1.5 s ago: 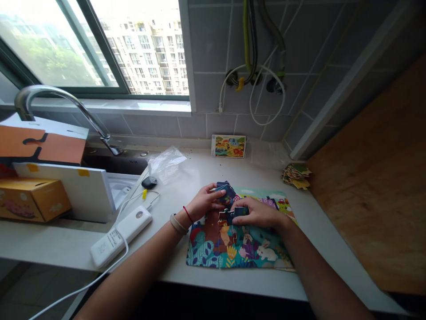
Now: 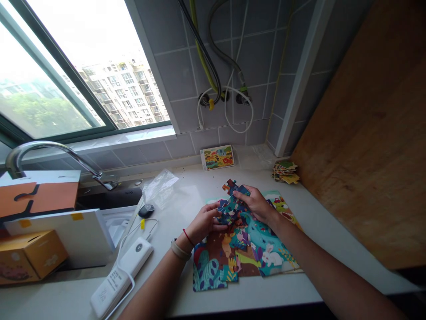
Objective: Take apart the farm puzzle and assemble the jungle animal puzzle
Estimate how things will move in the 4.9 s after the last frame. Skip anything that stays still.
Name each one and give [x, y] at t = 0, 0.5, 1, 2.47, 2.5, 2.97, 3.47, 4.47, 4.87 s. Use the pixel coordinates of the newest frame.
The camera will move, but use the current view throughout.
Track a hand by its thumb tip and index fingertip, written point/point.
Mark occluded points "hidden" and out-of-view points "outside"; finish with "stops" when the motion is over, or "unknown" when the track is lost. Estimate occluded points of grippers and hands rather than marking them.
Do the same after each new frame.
stack of dark blue puzzle pieces: [228, 210] [227, 207] [220, 203] [227, 207] [227, 207] [225, 207] [224, 207] [237, 193] [236, 194]
left hand: [226, 211]/[225, 204] [229, 211]/[224, 205] [221, 202]/[216, 199] [226, 209]/[225, 203] [226, 210]/[225, 203] [231, 217]/[225, 204] [231, 219]/[224, 198] [229, 227]/[224, 200] [226, 225]/[227, 201]
right hand: [233, 191]/[234, 193] [231, 192]/[231, 195] [226, 206]/[226, 205] [223, 202]/[221, 200] [222, 202]/[220, 199] [227, 198]/[220, 188] [218, 211]/[220, 189] [233, 188]/[232, 183] [232, 189]/[233, 185]

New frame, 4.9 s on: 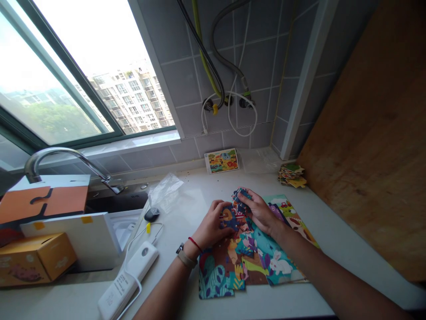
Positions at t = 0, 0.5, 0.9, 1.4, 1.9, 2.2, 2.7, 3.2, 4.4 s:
stack of dark blue puzzle pieces: [242, 198] [242, 199] [242, 198] [242, 199] [236, 201] [232, 209] [229, 218] [231, 216] [251, 183]
left hand: [231, 230]/[232, 205] [225, 208]/[219, 201] [230, 224]/[227, 217] [230, 231]/[233, 213] [223, 212]/[222, 203] [220, 213]/[225, 203] [221, 213]/[220, 198] [226, 207]/[223, 196] [209, 198]/[219, 201]
right hand: [238, 193]/[238, 189] [238, 194]/[238, 189] [238, 193]/[239, 190] [237, 194]/[237, 190] [233, 200]/[231, 190] [226, 215]/[224, 197] [225, 229]/[221, 199] [224, 226]/[219, 209] [256, 185]/[249, 181]

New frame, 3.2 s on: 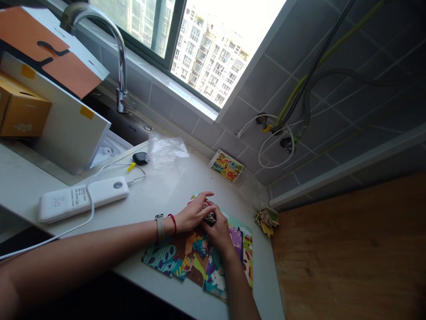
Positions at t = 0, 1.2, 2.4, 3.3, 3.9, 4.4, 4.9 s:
stack of dark blue puzzle pieces: [210, 216] [236, 202] [231, 192] [223, 211] [220, 182] [217, 172] [209, 172]
clear plastic bag: [252, 189] [252, 189] [228, 183] [217, 184] [221, 174] [216, 169] [216, 172]
left hand: [213, 206]/[214, 196] [206, 189]/[208, 196] [208, 184]/[205, 175] [207, 189]/[203, 169] [200, 177]/[202, 178] [203, 185]/[204, 188] [204, 189]/[205, 192]
right hand: [199, 219]/[203, 203] [240, 208]/[237, 200] [233, 195]/[230, 184] [220, 221]/[220, 210] [214, 179]/[218, 173] [208, 178]/[210, 169] [209, 180]/[209, 175]

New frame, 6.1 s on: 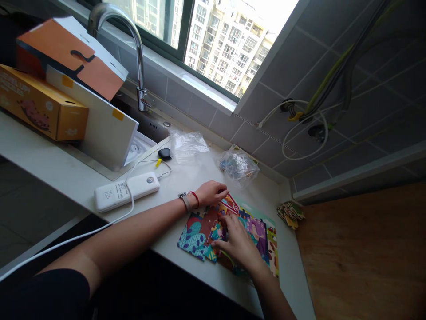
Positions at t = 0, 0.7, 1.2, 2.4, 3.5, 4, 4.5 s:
bunch of brown and teal puzzle pieces: [204, 236] [223, 230] [219, 226] [207, 228] [239, 209] [238, 203] [242, 203]
left hand: [228, 191]/[220, 198] [229, 191]/[222, 197] [229, 191]/[222, 197] [225, 182]/[224, 189] [234, 214]/[236, 196] [231, 213]/[229, 207] [238, 211]/[232, 205]
right hand: [215, 243]/[217, 221] [218, 235]/[223, 234] [215, 228]/[217, 227] [200, 241]/[204, 219] [236, 217]/[242, 211] [236, 206]/[238, 200] [249, 200]/[248, 195]

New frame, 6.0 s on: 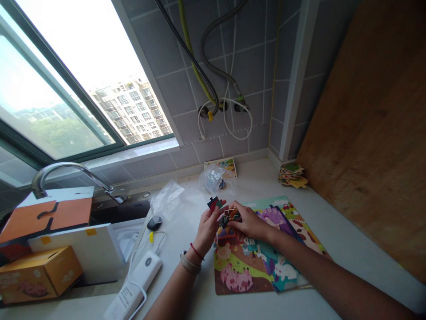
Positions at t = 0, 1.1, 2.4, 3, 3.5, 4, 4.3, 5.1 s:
bunch of brown and teal puzzle pieces: [228, 214] [231, 218] [219, 184] [219, 184] [219, 184] hidden hidden hidden
teal puzzle section with white rabbit: [278, 252] [278, 252] [278, 252] [288, 250] [269, 235] [249, 234] [245, 239] [238, 245]
purple puzzle pieces: hidden hidden hidden [280, 223] [264, 215] [251, 212] [254, 211] [254, 207]
left hand: [219, 206]/[225, 202] [237, 219]/[230, 203] [233, 220]/[236, 220] [288, 286]/[268, 220] [261, 257]/[249, 213] [249, 250]/[241, 204] [244, 248]/[239, 204] [239, 238]/[239, 205]
right hand: [228, 224]/[227, 215] [233, 225]/[223, 199] [238, 195]/[237, 195] [261, 183]/[258, 190] [260, 199]/[259, 199] [256, 192]/[260, 195] [250, 204]/[253, 199] [254, 202]/[260, 199]

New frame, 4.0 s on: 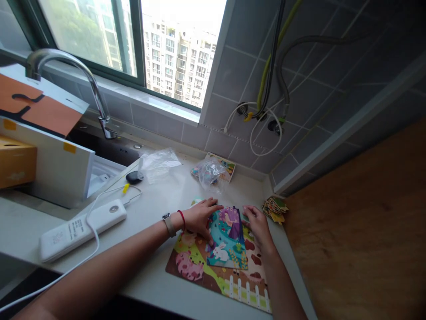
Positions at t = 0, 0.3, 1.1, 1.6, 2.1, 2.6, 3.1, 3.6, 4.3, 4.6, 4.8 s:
teal puzzle section with white rabbit: [226, 238] [221, 240] [218, 243] [213, 250] stops
purple puzzle pieces: [230, 220] [232, 220] [235, 216] [236, 215] [237, 216] [227, 215] [226, 218] [229, 220] [235, 214] [231, 228] [230, 230]
left hand: [212, 249]/[225, 208] [208, 245]/[222, 207] [207, 235]/[223, 207] [212, 211]/[220, 207] [212, 211]/[220, 205] [210, 211]/[217, 205] [211, 211]/[218, 207] [214, 211]/[219, 211] [213, 208]/[218, 207] [216, 219]/[221, 205] [213, 234]/[223, 208]
right hand: [243, 206]/[243, 209] [234, 212]/[235, 209] [238, 213]/[242, 213] [232, 218]/[235, 209] [231, 216]/[240, 213] [220, 217]/[225, 208] [219, 221]/[223, 213] [222, 223]/[226, 216] [233, 213]/[235, 206] [224, 229]/[226, 216] [225, 235]/[227, 218]

